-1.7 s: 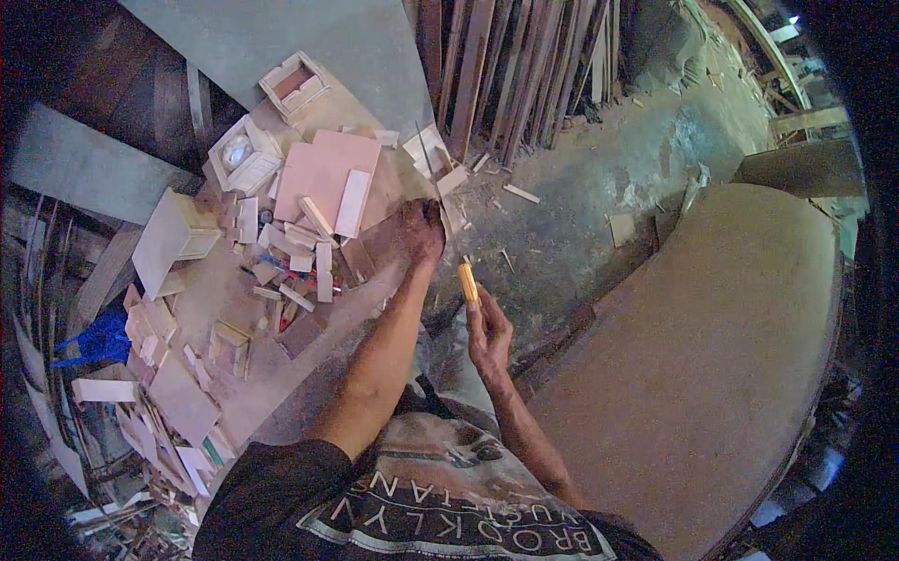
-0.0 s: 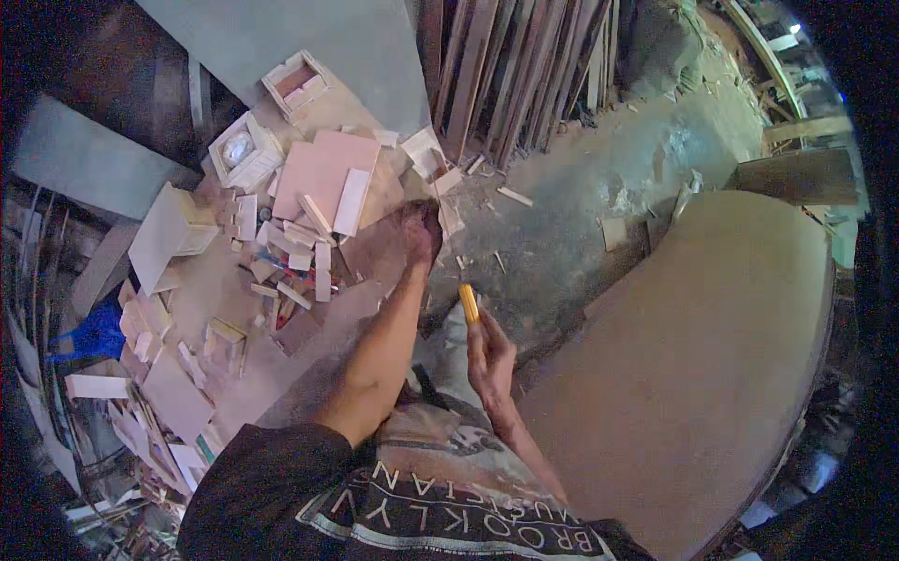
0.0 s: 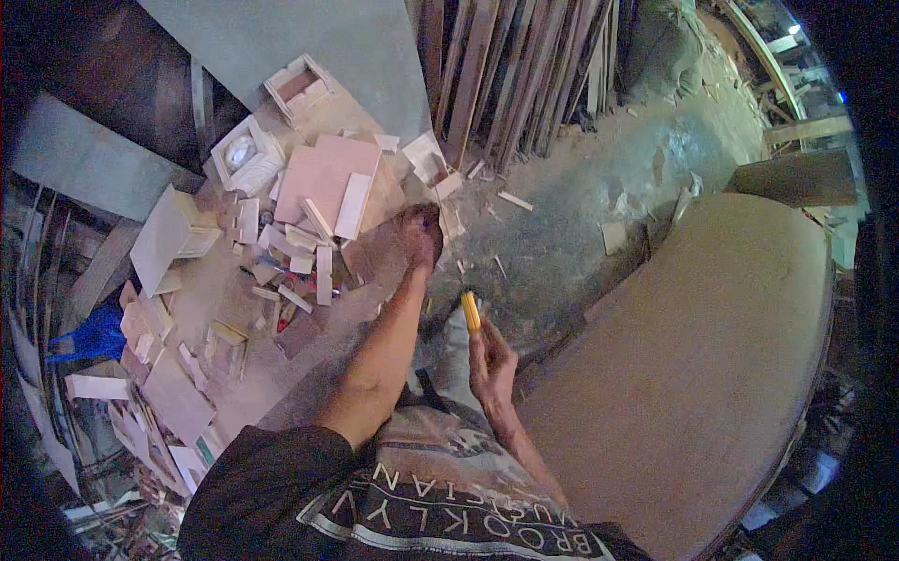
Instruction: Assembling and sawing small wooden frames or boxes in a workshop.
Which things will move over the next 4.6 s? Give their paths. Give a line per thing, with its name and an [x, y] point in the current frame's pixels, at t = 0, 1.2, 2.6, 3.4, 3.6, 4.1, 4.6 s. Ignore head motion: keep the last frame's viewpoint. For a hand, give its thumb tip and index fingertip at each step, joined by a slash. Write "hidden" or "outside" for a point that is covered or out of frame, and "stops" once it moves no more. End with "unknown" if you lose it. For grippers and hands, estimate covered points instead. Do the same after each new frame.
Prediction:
hand saw with yellow handle: [459, 269] [494, 272] [454, 279] [455, 283] [450, 269] [444, 259] [448, 261]
small flat wood piece: [433, 219] [420, 222] [413, 220] [415, 217] [415, 216] [415, 211] [417, 208]
left hand: [432, 214]/[428, 206] [422, 229]/[422, 232] [411, 228]/[409, 226] stops
right hand: [475, 330]/[482, 316] [510, 342]/[516, 317] [484, 361]/[488, 340] [485, 358]/[487, 337] [481, 353]/[482, 331] [480, 353]/[481, 335] [474, 350]/[476, 334]

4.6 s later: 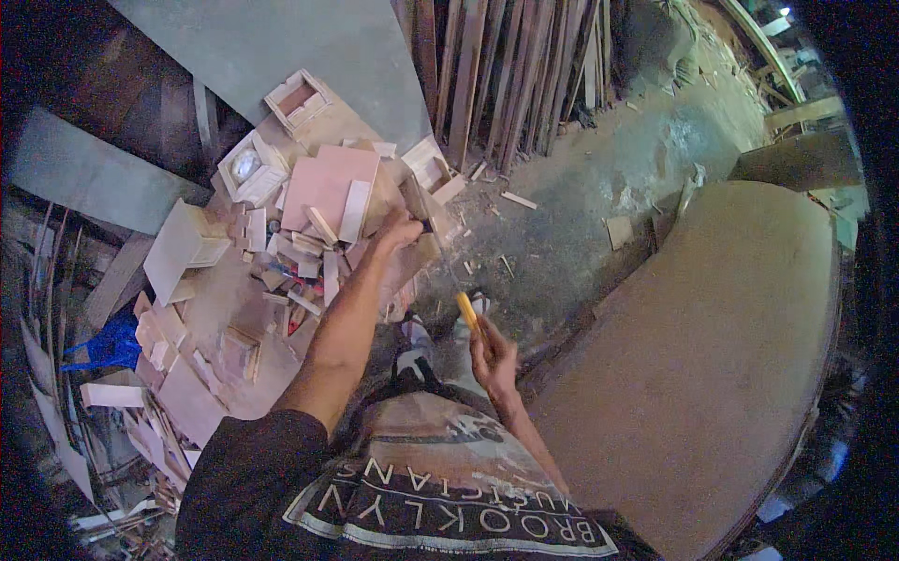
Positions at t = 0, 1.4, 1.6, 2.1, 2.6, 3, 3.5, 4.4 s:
hand saw with yellow handle: [448, 261] [453, 245] [461, 270] [455, 250] [457, 247] [450, 236] [454, 261] [457, 277]
right hand: [476, 346]/[479, 330] [483, 332]/[488, 315] [483, 330]/[486, 316] [474, 323]/[481, 306] [482, 334]/[488, 314] [476, 323]/[481, 304] [474, 333]/[479, 312] [473, 330]/[477, 312]

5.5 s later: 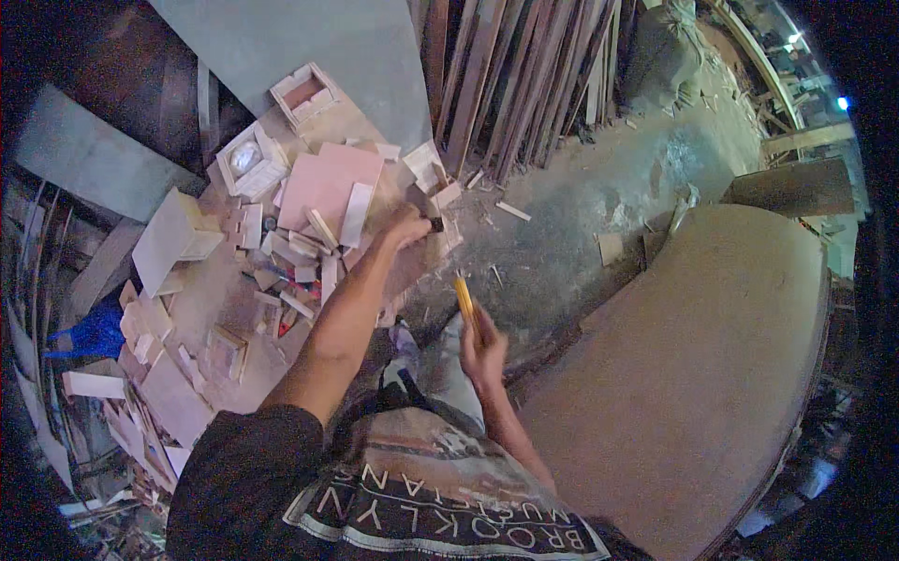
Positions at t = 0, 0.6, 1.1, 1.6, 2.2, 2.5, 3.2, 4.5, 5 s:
hand saw with yellow handle: [451, 252] [457, 283] [447, 250] [455, 279] [455, 288] [461, 298] [460, 276] [450, 265] [448, 273]
left hand: [430, 227]/[421, 230] [425, 227]/[422, 228] [426, 228]/[420, 233] [430, 222]/[424, 228] [426, 224]/[422, 227] [427, 226]/[420, 229] [423, 224]/[412, 222] [432, 243]/[425, 205] [432, 240]/[431, 208]
right hand: [470, 343]/[476, 324] [468, 347]/[478, 329] [465, 337]/[471, 316] [470, 347]/[478, 326] [470, 350]/[477, 330] [476, 361]/[483, 342] [476, 346]/[482, 328] [465, 349]/[472, 327] [464, 354]/[471, 330]

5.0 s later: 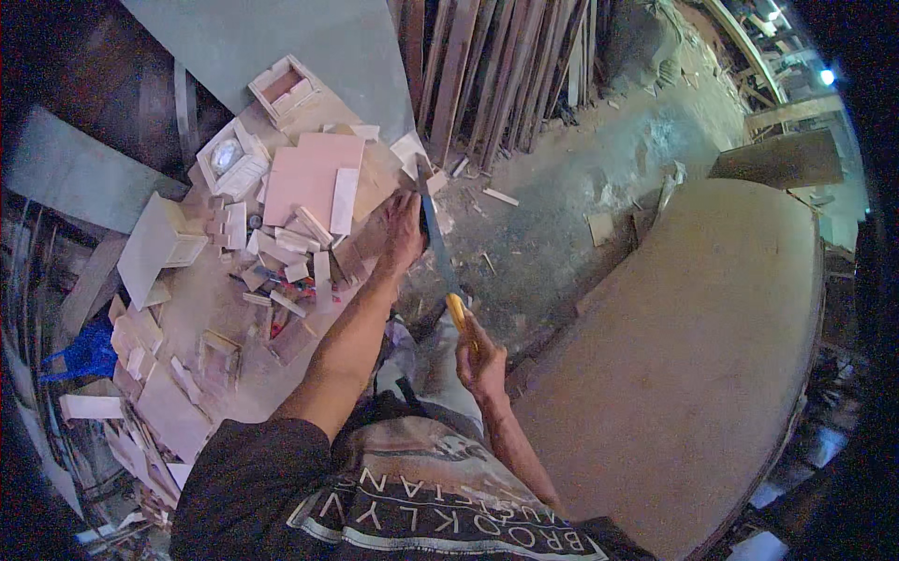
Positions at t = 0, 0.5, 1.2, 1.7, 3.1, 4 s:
hand saw with yellow handle: [441, 258] [448, 272] [441, 244] [446, 256] [433, 229] [432, 222]
right hand: [464, 341]/[469, 316] [473, 346]/[478, 320] [462, 334]/[470, 308] [470, 339]/[478, 313] [455, 320]/[461, 295] [449, 307]/[457, 278]

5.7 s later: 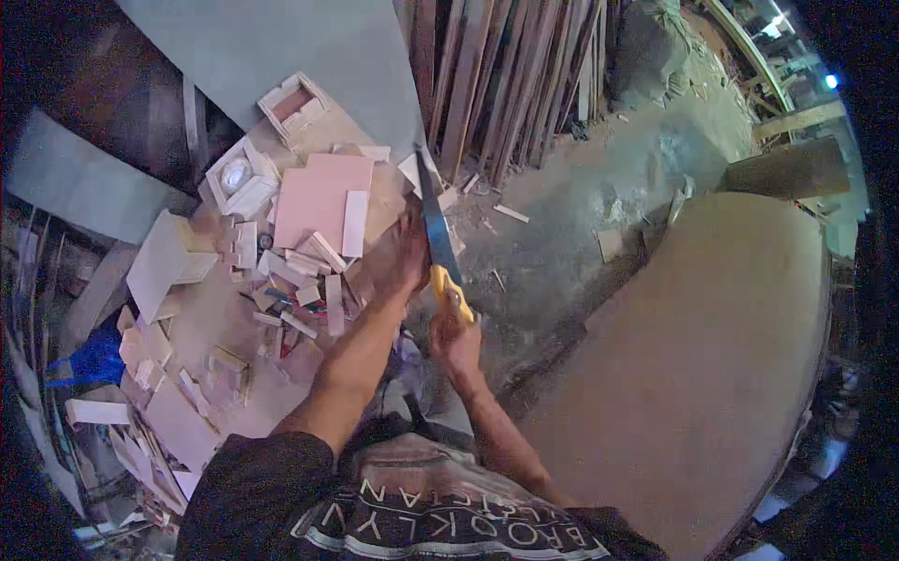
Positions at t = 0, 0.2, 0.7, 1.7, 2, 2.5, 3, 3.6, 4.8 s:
hand saw with yellow handle: [440, 243] [443, 250] [441, 274] [447, 298] [449, 303] [447, 278] stops
left hand: [427, 230]/[423, 208] [427, 233]/[425, 207] [426, 255]/[422, 225] [428, 261]/[423, 232] [427, 261]/[425, 234] [428, 265]/[424, 231] stops
right hand: [442, 336]/[449, 306] [448, 335]/[458, 305] [446, 351]/[461, 322] [457, 365]/[469, 338] [462, 371]/[471, 344] [463, 357]/[471, 333] [468, 357]/[473, 337] stops

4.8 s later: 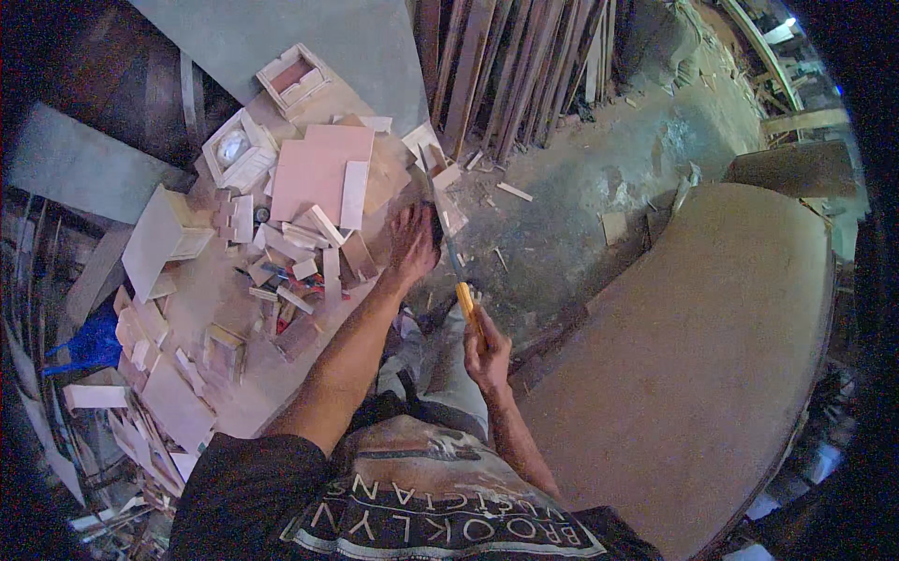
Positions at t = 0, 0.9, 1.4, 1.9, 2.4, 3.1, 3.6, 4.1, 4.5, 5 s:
hand saw with yellow handle: [452, 252] [448, 240] [517, 262] [311, 243] [297, 232] [278, 263] stops
small flat wood piece: [435, 224] [438, 225] [428, 219] [319, 395] [255, 400] [228, 373] [204, 395] [227, 367] [235, 349] [235, 351]
left hand: [432, 243]/[426, 206] [431, 240]/[429, 206] [429, 234]/[433, 215] [319, 386]/[307, 375] [249, 400]/[245, 390] [232, 367]/[219, 367] [211, 406]/[205, 398] [233, 367]/[228, 368] [240, 345]/[236, 350] [235, 346]/[238, 351]
right hand: [471, 328]/[477, 308] [470, 318]/[475, 294] [544, 330]/[552, 299] [395, 260]/[368, 243] [375, 263]/[349, 236] [265, 334]/[252, 314] [203, 391]/[207, 383] [257, 363]/[258, 357] [255, 321]/[256, 314] [248, 322]/[243, 309]

